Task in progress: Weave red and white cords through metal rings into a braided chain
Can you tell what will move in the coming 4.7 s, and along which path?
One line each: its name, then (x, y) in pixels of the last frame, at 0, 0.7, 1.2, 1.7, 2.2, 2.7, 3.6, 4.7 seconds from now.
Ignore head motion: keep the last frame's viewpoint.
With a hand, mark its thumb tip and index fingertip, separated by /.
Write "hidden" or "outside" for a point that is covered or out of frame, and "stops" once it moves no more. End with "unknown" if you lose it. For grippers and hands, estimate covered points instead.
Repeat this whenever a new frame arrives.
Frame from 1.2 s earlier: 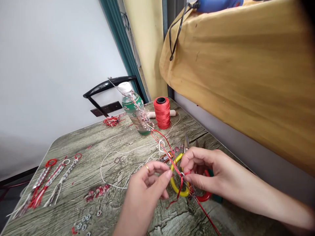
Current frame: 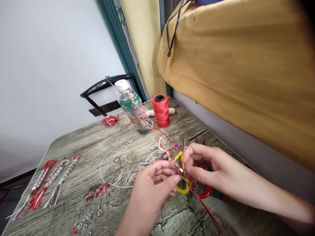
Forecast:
red cord: (180, 173) (158, 165) (165, 151) (165, 151) (165, 151) (165, 151) (165, 151) (154, 142)
white cord: (161, 144) (161, 144) (161, 144) (162, 144) (163, 145) (163, 142) (157, 137) (157, 137)
small metal ring: (181, 170) (171, 160) (172, 159) (172, 159) (172, 159) (172, 159) (172, 159) (159, 140)
left hand: (181, 175)/(178, 170) (129, 179)/(127, 181) (146, 156)/(147, 147) (158, 144)/(158, 148) (169, 159)/(169, 159) (160, 153)/(158, 155) (131, 139)/(130, 139) (135, 144)/(135, 146)
right hand: (187, 169)/(187, 171) (190, 158)/(192, 158) (171, 139)/(165, 141) (167, 142)/(171, 149) (165, 140)/(171, 147) (167, 138)/(169, 143) (162, 117)/(162, 121) (170, 124)/(172, 130)

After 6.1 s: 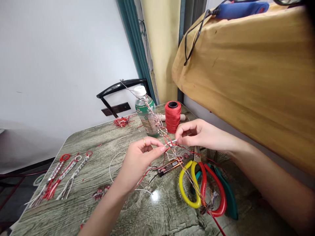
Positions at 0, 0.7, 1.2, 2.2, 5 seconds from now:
white cord: (172, 152) (172, 152) (174, 155) (186, 163) (188, 161)
left hand: (165, 146)/(164, 147) (169, 151)/(162, 146) (171, 157)/(171, 159) outside outside
right hand: (180, 141)/(179, 143) (175, 150)/(168, 141) (180, 151)/(180, 153) unknown

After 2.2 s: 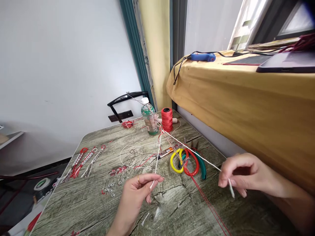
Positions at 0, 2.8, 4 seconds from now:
left hand: (157, 179)/(160, 177) (171, 200)/(178, 192) (165, 144)/(161, 143)
right hand: (225, 181)/(223, 182) (224, 173)/(223, 178) (177, 134)/(176, 138)

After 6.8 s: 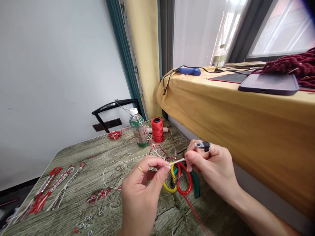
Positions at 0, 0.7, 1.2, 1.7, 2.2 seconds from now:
white cord: (175, 162) (171, 163) (172, 161) (169, 156) (171, 153)
lighter: (203, 147) (199, 157) (202, 160) (189, 152) (188, 154)
left hand: (166, 167)/(168, 167) (165, 167)/(168, 166) (163, 166)/(167, 166) (161, 161)/(164, 161) (160, 158)/(165, 157)
right hand: (183, 154)/(192, 169) (179, 163)/(178, 166) (181, 162)/(180, 165) (199, 138)/(178, 154) (187, 142)/(185, 163)

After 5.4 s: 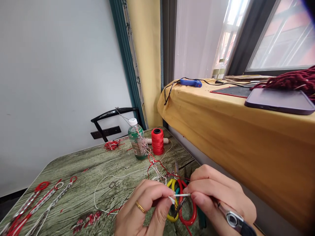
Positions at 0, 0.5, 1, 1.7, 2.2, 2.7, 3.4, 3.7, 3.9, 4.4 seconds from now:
white cord: (180, 195) (179, 192) (179, 191) (178, 189) (180, 179) (175, 165) (175, 176) (178, 173) (176, 170) (176, 170)
lighter: (236, 222) (226, 206) (222, 203) (234, 178) (220, 174) (202, 160) (200, 164) (200, 158) (197, 166) (194, 172)
right hand: (192, 193)/(182, 193) (190, 186)/(186, 191) (188, 186)/(186, 195) (200, 174)/(193, 177) (191, 169)/(191, 177) (205, 144)/(193, 161) (180, 172)/(186, 184) (194, 157)/(191, 175) (198, 151)/(193, 180) (192, 160)/(191, 181)

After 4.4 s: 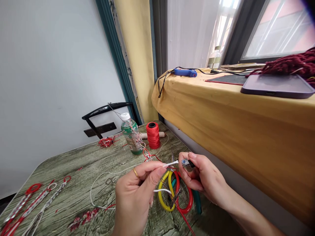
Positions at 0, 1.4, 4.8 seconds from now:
white cord: (170, 164) (173, 173) (143, 180)
lighter: (188, 165) (221, 171) (206, 181)
left hand: (163, 168)/(164, 166) (167, 175)/(169, 176) unknown
right hand: (187, 152)/(186, 173) (187, 176)/(181, 161) (168, 181)/(156, 180)

